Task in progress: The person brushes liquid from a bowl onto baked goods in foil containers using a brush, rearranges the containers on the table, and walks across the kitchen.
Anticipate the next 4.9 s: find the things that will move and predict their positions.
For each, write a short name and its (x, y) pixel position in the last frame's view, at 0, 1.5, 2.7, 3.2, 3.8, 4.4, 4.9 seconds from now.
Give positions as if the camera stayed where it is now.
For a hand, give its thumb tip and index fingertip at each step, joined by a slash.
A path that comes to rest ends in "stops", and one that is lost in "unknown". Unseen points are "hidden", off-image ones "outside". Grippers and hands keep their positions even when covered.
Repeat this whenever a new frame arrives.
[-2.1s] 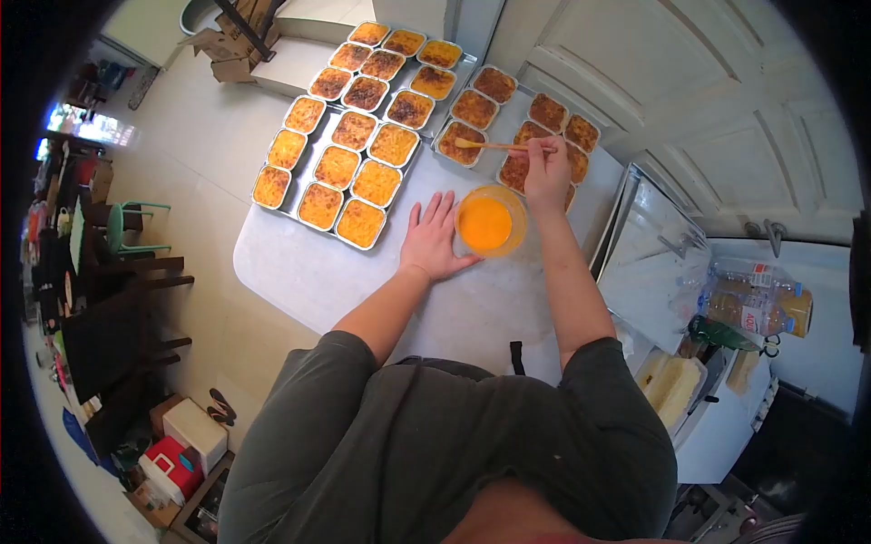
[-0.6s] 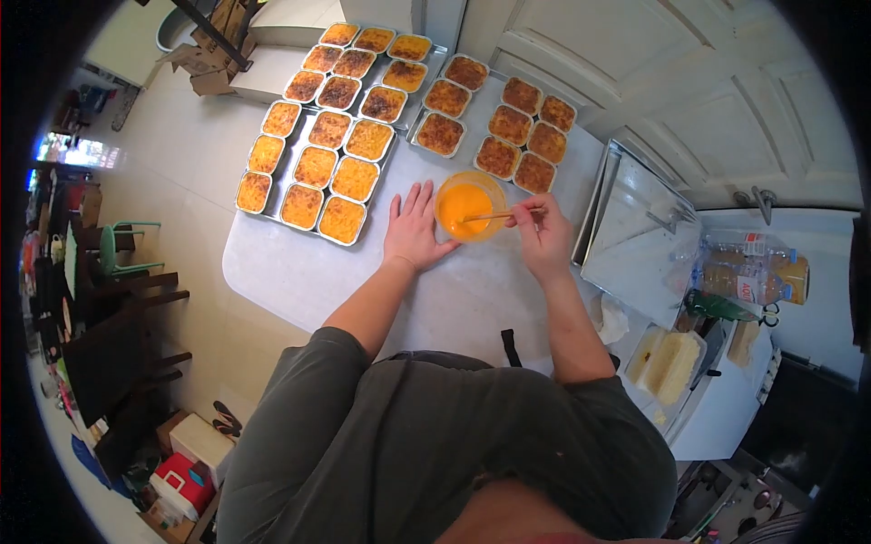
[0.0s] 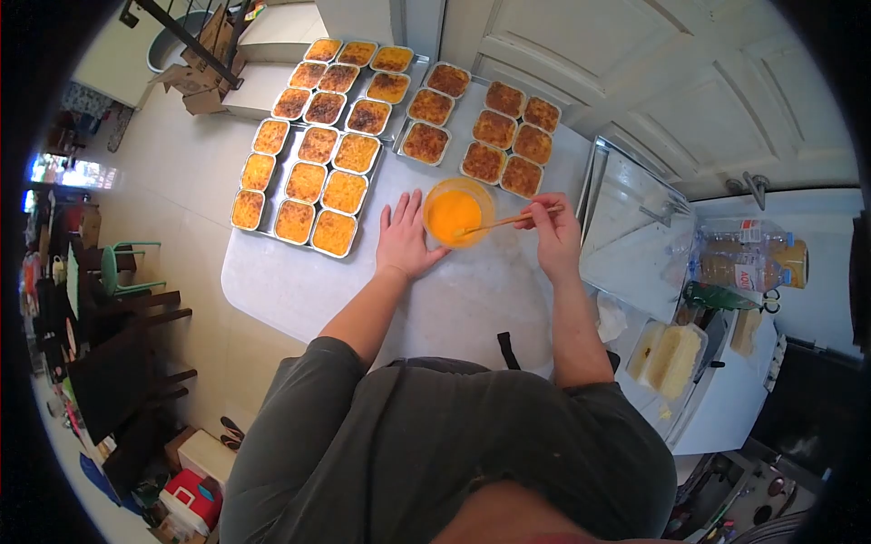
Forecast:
wooden-handled pastry brush: (509, 220) (536, 135) (539, 133) (534, 118) (534, 140) (530, 145) (546, 130)
right hand: (536, 204)/(532, 201) (573, 133)/(572, 135) (574, 131)/(570, 135) (565, 113)/(566, 116) (543, 140)/(551, 145) (542, 138)/(549, 143) (573, 124)/(574, 123)

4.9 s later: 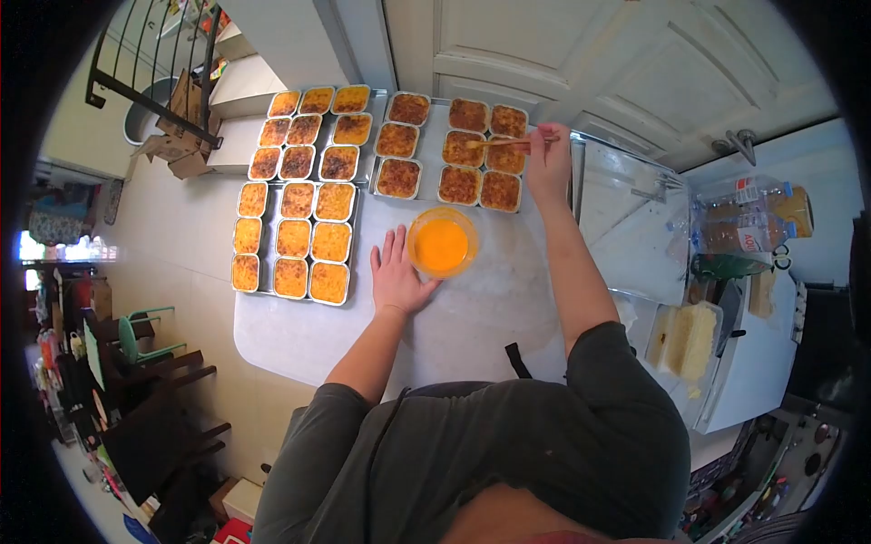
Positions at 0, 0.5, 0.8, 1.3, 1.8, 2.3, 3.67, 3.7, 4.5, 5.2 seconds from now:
wooden-handled pastry brush: (510, 141) (515, 135) (513, 113) (484, 195) (473, 229) (482, 244) (503, 118) (508, 121) (499, 131) (476, 108)
right hand: (535, 129)/(537, 126) (535, 118)/(536, 119) (538, 104)/(536, 105) (509, 166)/(506, 166) (493, 209)/(491, 201) (497, 223)/(488, 211) (531, 111)/(529, 114) (533, 112)/(531, 116) (508, 125)/(515, 129) (486, 104)/(490, 110)

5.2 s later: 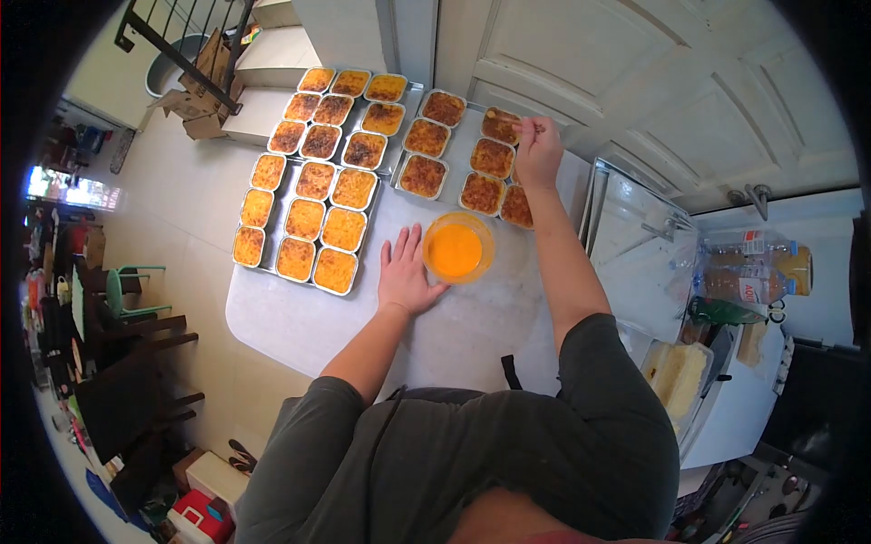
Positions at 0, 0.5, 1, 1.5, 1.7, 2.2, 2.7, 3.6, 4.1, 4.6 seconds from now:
wooden-handled pastry brush: (516, 121) (517, 131) (527, 131) (549, 141) (543, 136) (553, 136) (539, 122) (569, 168) (482, 260) (518, 267)
right hand: (527, 119)/(529, 125) (528, 121)/(530, 127) (556, 125)/(550, 128) (576, 130)/(571, 130) (574, 126)/(569, 127) (580, 122)/(575, 125) (559, 115)/(555, 117) (604, 168)/(598, 165) (501, 258)/(499, 251) (538, 264)/(535, 258)

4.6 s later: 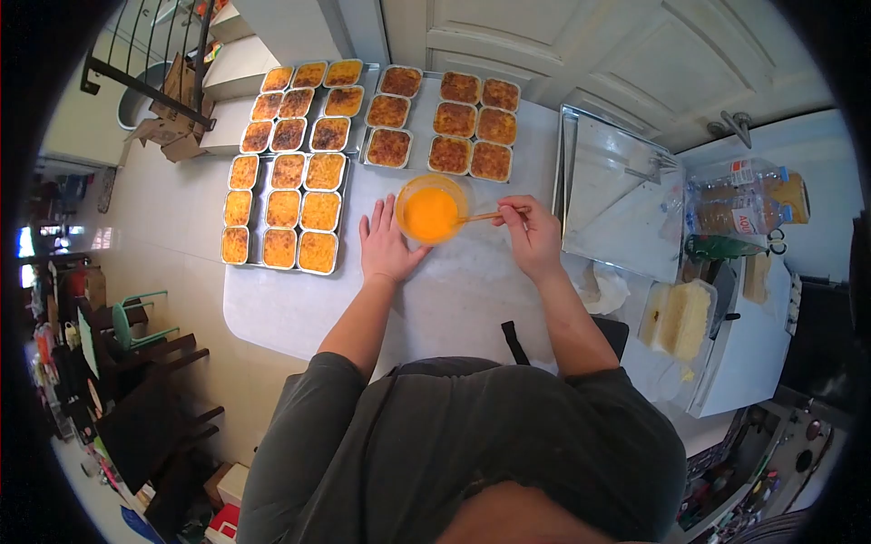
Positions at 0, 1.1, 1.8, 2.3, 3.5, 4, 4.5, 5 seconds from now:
wooden-handled pastry brush: (487, 215) (547, 170) (539, 166) (529, 190) (522, 189) (544, 184) (536, 174) (542, 176)
right hand: (507, 209)/(504, 204) (587, 175)/(580, 171) (568, 171)/(564, 169) (548, 200)/(549, 200) (546, 198)/(542, 193) (577, 188)/(572, 185) (576, 174)/(571, 170) (573, 166)/(568, 161)

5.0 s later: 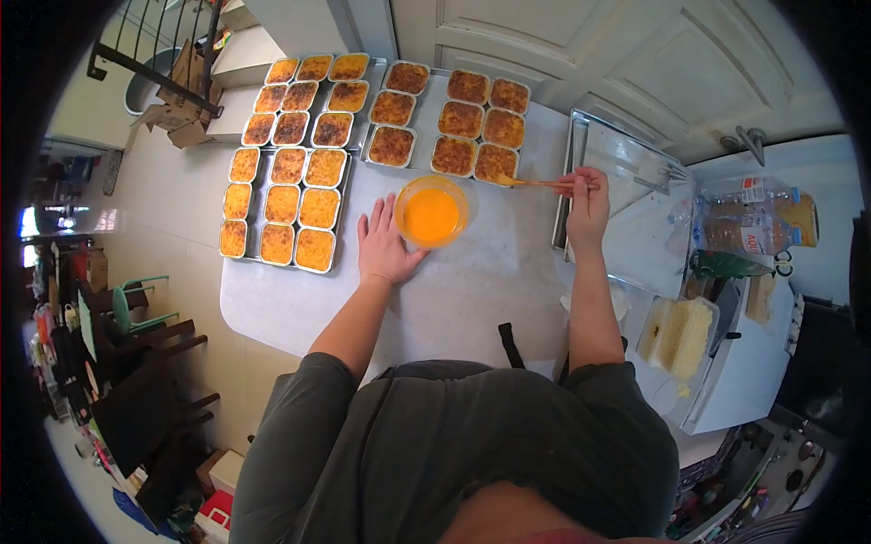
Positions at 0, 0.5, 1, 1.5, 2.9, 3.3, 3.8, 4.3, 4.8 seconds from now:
wooden-handled pastry brush: (547, 184) (549, 184) (543, 178) (530, 163) (546, 178) (534, 196) (536, 179) (554, 177) (467, 222)
right hand: (581, 176)/(576, 169) (585, 178)/(581, 172) (584, 173)/(578, 168) (565, 153)/(560, 149) (559, 181)/(560, 180) (548, 198)/(549, 195) (568, 173)/(563, 164) (593, 173)/(587, 164) (490, 209)/(488, 202)

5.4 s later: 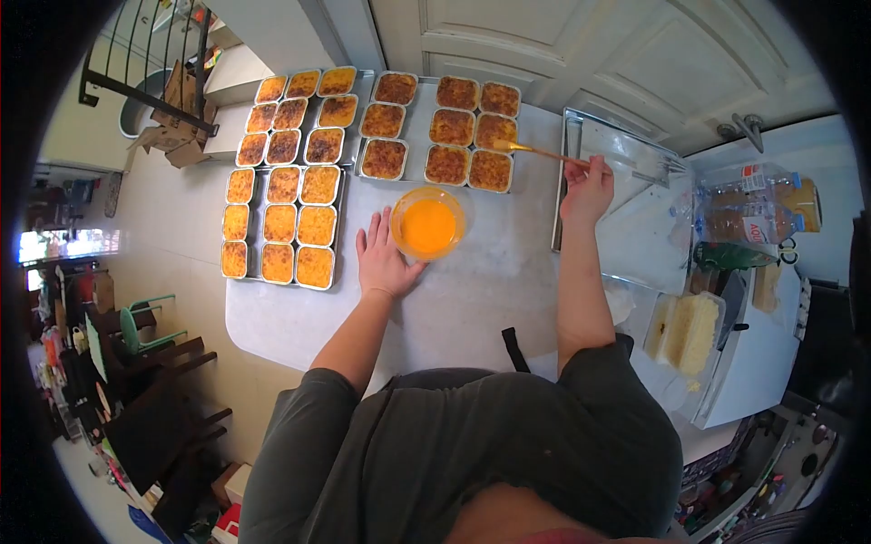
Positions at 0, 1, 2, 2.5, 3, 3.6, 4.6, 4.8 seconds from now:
wooden-handled pastry brush: (550, 155) (532, 138) (551, 123) (533, 122) (546, 119) (562, 119) (560, 134) (559, 134)
right hand: (599, 156)/(592, 160) (566, 128)/(564, 135) (582, 108)/(580, 116) (564, 102)/(563, 110) (575, 98)/(575, 107) (601, 107)/(596, 114) (601, 128)/(596, 133) (602, 128)/(597, 133)

